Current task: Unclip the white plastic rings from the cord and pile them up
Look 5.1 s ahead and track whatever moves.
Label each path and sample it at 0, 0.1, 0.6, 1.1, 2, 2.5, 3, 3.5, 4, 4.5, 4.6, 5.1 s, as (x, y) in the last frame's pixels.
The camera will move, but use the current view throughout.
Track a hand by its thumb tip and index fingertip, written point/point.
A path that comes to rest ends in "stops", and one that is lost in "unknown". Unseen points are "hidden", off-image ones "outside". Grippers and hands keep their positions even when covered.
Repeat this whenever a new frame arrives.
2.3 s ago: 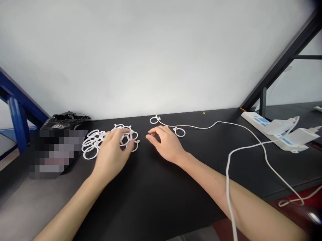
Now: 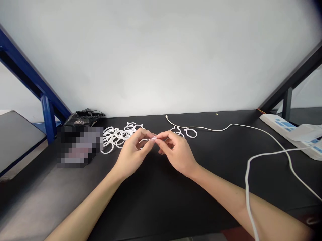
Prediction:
white plastic ring: (146, 143) (147, 143) (149, 145) (152, 147) (132, 132) hidden hidden hidden hidden hidden hidden hidden
white plastic ring: (174, 132) (174, 132) (174, 132) (174, 132) (174, 132) (174, 132) (170, 126) (160, 133) (153, 138) (153, 146) (153, 147) (155, 151)
left hand: (155, 138)/(155, 139) (156, 138)/(155, 139) (156, 139)/(155, 139) (155, 139)/(153, 141) (137, 133)/(137, 124) (138, 136)/(131, 123) (143, 144)/(136, 128) (142, 143)/(130, 127) (145, 134)/(144, 132) (149, 139)/(153, 139) (148, 141)/(153, 141) (152, 142)/(155, 144)
right hand: (156, 140)/(155, 141) (156, 140)/(156, 142) (158, 140)/(156, 143) (156, 141)/(154, 143) (175, 125)/(173, 129) (180, 134)/(177, 134) (174, 132)/(172, 131) (164, 139)/(163, 139) (160, 142)/(157, 140) (157, 142)/(155, 139) (156, 143)/(154, 140) (157, 143)/(156, 142)

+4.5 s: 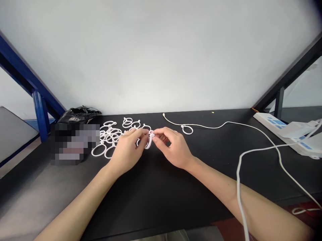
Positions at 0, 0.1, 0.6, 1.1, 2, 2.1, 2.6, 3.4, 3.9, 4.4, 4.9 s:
white plastic ring: (149, 141) (149, 141) (151, 145) (154, 143) (154, 141) (153, 139) (119, 131) hidden hidden hidden hidden
white plastic ring: hidden hidden hidden hidden hidden hidden (172, 135) (160, 131) (149, 135) (154, 137) (152, 140)
left hand: (146, 136)/(149, 136) (145, 137)/(150, 138) (148, 138)/(152, 141) (151, 138)/(152, 139) (153, 137)/(152, 139) (156, 140)/(156, 136) (125, 128)/(126, 124) (144, 136)/(146, 138) (148, 132)/(145, 135) (158, 143)/(154, 146) (153, 136)/(152, 138)
right hand: (154, 138)/(151, 135) (153, 139)/(151, 137) (154, 139)/(153, 139) (156, 137)/(155, 138) (155, 136)/(155, 140) (155, 135)/(155, 138) (170, 130)/(173, 133) (164, 135)/(161, 135) (156, 137)/(152, 138) (156, 133)/(155, 134) (155, 135)/(153, 137)

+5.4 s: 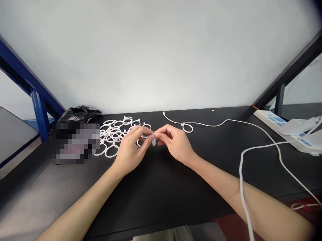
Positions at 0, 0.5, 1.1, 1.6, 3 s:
white plastic ring: (153, 139) (126, 128) hidden hidden hidden
white plastic ring: (187, 128) (176, 128) (163, 128) (151, 134) hidden
left hand: (154, 136)/(154, 136) (132, 125)/(131, 122) (138, 130)/(140, 129) (148, 132)/(149, 132) (130, 126)/(125, 115)
right hand: (156, 133)/(155, 136) (173, 125)/(176, 127) (166, 133)/(162, 134) (154, 139)/(153, 131) (158, 134)/(156, 138)

